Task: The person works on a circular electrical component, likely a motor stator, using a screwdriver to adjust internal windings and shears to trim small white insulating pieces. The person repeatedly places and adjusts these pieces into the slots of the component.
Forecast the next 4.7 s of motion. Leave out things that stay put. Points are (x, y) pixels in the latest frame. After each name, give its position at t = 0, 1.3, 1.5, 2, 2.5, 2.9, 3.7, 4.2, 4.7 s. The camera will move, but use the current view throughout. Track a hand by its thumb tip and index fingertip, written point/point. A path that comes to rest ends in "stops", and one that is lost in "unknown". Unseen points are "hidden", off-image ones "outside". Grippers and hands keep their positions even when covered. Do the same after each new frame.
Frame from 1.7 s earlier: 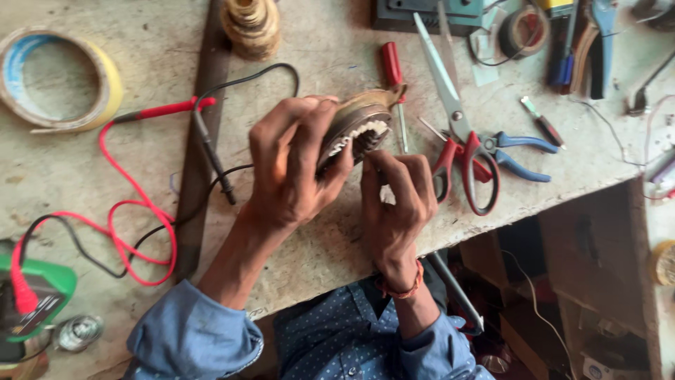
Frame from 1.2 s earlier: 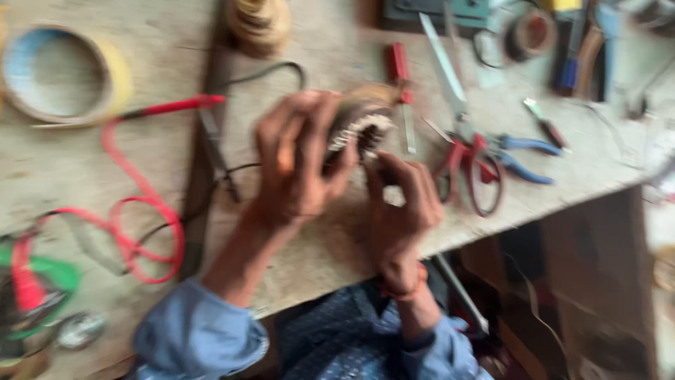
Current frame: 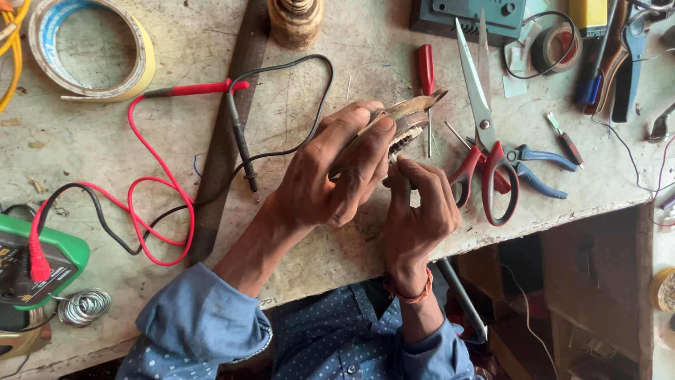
round metal motor stator: (394, 127) (394, 121) (390, 120) (379, 117) (369, 112) (364, 110) (361, 120) stops
red-handled screwdriver: (427, 84) (427, 84) (427, 84) (427, 92) (469, 192) (399, 178) (396, 195) (400, 194) (397, 185)
left hand: (389, 146)/(390, 120) (376, 125)/(368, 90) (387, 121)/(360, 73) (375, 113)/(350, 50) (359, 112)/(333, 52) (354, 107)/(330, 48) (350, 121)/(325, 68) (375, 99)/(356, 71) (374, 95)/(353, 76)
right hand: (394, 166)/(406, 159) (400, 162)/(408, 154) (427, 155)/(438, 144) (436, 135)/(439, 124) (511, 170)/(499, 170) (397, 180)/(407, 171) (389, 206)/(396, 173) (394, 208)/(399, 177) (393, 192)/(394, 165)

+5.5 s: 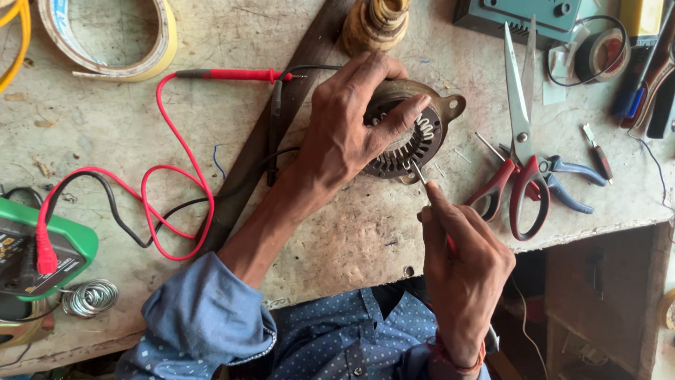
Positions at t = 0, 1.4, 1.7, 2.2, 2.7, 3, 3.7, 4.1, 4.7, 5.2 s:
round metal motor stator: (406, 131) (405, 142) (403, 146) (403, 152) (398, 155) (395, 151) (392, 147) (395, 153) (402, 162) (415, 157)
red-handled screwdriver: (430, 196) (433, 198) (433, 210) (448, 255) (406, 238) (396, 232) (478, 192) (500, 187) stops
left hand: (426, 102)/(399, 77) (427, 119)/(404, 93) (427, 122)/(401, 91) (424, 123)/(401, 91) (418, 126)/(394, 96) (416, 125)/(392, 95) (405, 103)/(377, 82) (403, 107)/(376, 87) (399, 99)/(391, 92) (408, 102)/(399, 95)
right hand: (426, 211)/(432, 183) (439, 215)/(431, 186) (441, 216)/(432, 191) (438, 239)/(443, 208) (411, 229)/(417, 202) (407, 226)/(412, 199) (450, 197)/(469, 167) (469, 189)/(483, 165) (549, 111)/(586, 86) (579, 80)/(601, 58)

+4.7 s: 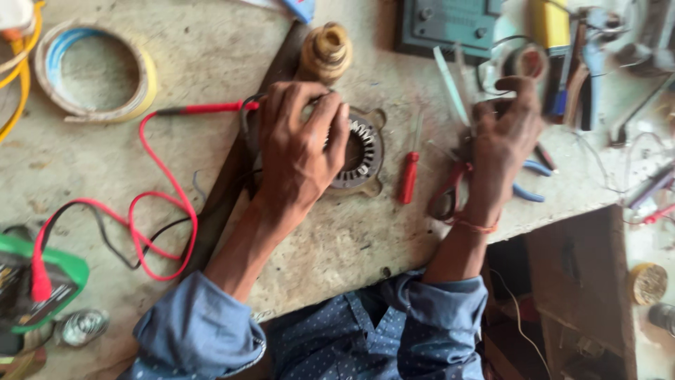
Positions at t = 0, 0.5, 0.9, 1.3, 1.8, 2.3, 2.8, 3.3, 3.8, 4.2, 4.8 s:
round metal motor stator: (350, 151) (336, 122) stops
red-handled scissors: (464, 132) (464, 132) (464, 132) (464, 132) (464, 132) (464, 132) (464, 132) (464, 132) (464, 132) (468, 146) (433, 131)
small white insulating paper piece: hidden hidden hidden hidden hidden (528, 66) (450, 115) (400, 152) (378, 133) (386, 142) (384, 143)
left hand: (344, 105)/(337, 100) (351, 106)/(343, 102) (350, 107)/(343, 104) (351, 105)/(344, 102) (352, 103)/(344, 100) (350, 105)/(344, 101) (362, 118)/(359, 100) (397, 154)/(394, 140) (374, 126)/(377, 121) (387, 139)/(385, 132) (375, 164)/(382, 136)
right hand: (479, 109)/(503, 86) (497, 82)/(509, 64) (484, 88)/(492, 71) (481, 87)/(490, 77) (490, 71)/(499, 75) (532, 65)/(533, 59) (468, 118)/(472, 109) (403, 160)/(409, 147) (453, 190)/(484, 161) (453, 206)/(483, 153) (415, 202)/(445, 150)

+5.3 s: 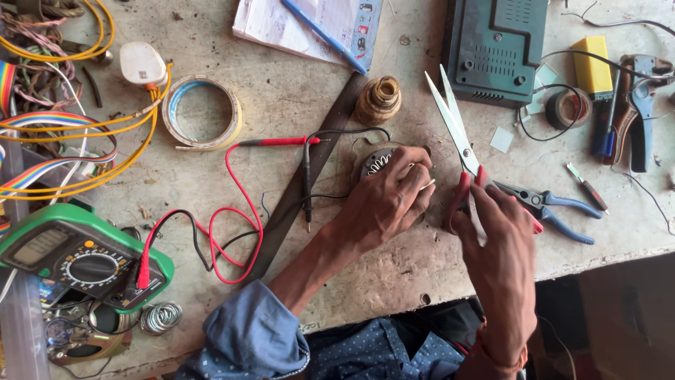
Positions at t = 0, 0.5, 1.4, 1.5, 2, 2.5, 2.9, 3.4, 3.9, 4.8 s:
red-handled scissors: (467, 156) (471, 157) (471, 157) (471, 157) (471, 157) (471, 159) (475, 171) (435, 244) (422, 241) (422, 238)
small white insulating paper piece: (426, 185) (440, 184) (434, 204) (433, 204) (430, 189) (428, 179) (436, 197) (421, 175) stops
left hand: (433, 187)/(423, 176) (431, 194)/(435, 186) (442, 197)/(432, 185) (443, 196)/(429, 186) (433, 182)/(428, 181) (433, 188)/(431, 182) (439, 201)/(445, 199) (431, 174)/(429, 173) (432, 175)/(424, 168) (429, 175)/(426, 164)
right hand: (463, 216)/(482, 181) (435, 196)/(438, 183) (436, 206)/(442, 199) (436, 205)/(442, 200) (462, 207)/(484, 192) (461, 222)/(491, 187) (471, 226)/(502, 181) (446, 312)/(406, 253) (414, 303)/(399, 253) (410, 297)/(401, 249)

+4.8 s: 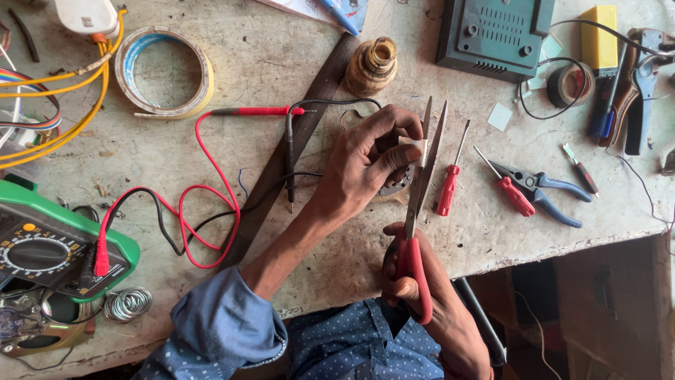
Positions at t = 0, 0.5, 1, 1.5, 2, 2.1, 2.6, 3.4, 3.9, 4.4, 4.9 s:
red-handled scissors: (411, 220) (409, 220) (409, 215) (422, 223) (418, 223) (418, 223) (422, 221) (485, 143) stops
small white insulating paper piece: (415, 150) (414, 150) (413, 147) (416, 147) (413, 150) (410, 143) (406, 144) (438, 180) (432, 195) stops
left hand: (423, 152)/(419, 140) (423, 152)/(418, 141) (420, 148)/(414, 137) (421, 152)/(407, 149) (411, 144)/(412, 138) (420, 155)/(423, 138) (417, 150)/(418, 138) (439, 177)/(440, 166) (433, 188)/(433, 182) (437, 192)/(436, 190) (439, 193)/(433, 187)
right hand: (397, 281)/(388, 229) (393, 277)/(387, 230) (388, 267)/(388, 233) (411, 282)/(391, 231) (410, 282)/(387, 233) (411, 280)/(388, 232) (413, 278)/(390, 232) (458, 200)/(492, 169) (432, 204)/(436, 195) (436, 200)/(444, 196) (438, 195)/(445, 194)

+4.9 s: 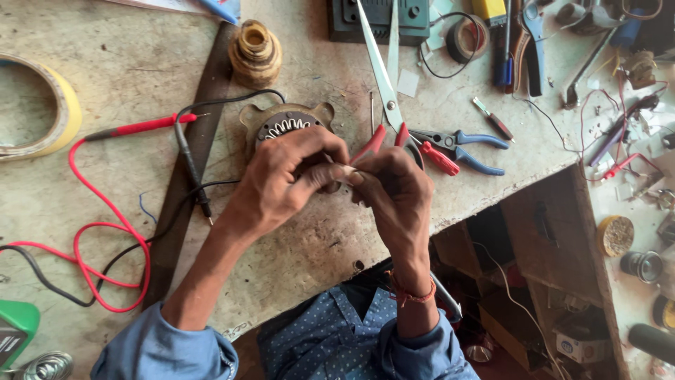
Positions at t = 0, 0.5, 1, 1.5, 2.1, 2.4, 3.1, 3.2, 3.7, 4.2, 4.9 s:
red-handled scissors: (392, 110) (392, 110) (384, 103) (418, 141) (345, 210) (342, 220) (340, 213) (340, 213) (339, 214) (336, 210) (337, 206)
small white insulating paper piece: (349, 171) (338, 159) (339, 160) (324, 148) (315, 138) (322, 146) (329, 147) stops
left hand: (349, 171)/(343, 166) (336, 152)/(333, 147) (342, 159)/(340, 151) (337, 154)/(342, 135) (320, 141)/(326, 124) (331, 147)/(332, 134) (335, 149)/(333, 135) stops
right hand: (354, 172)/(360, 169) (382, 168)/(410, 147) (348, 176)/(409, 123) (384, 208)/(394, 141) (344, 281)/(326, 220) (340, 294)/(321, 234) (332, 286)/(320, 226) (332, 285)/(320, 226) (328, 286)/(322, 223) (323, 280)/(319, 220) (323, 270)/(322, 220)

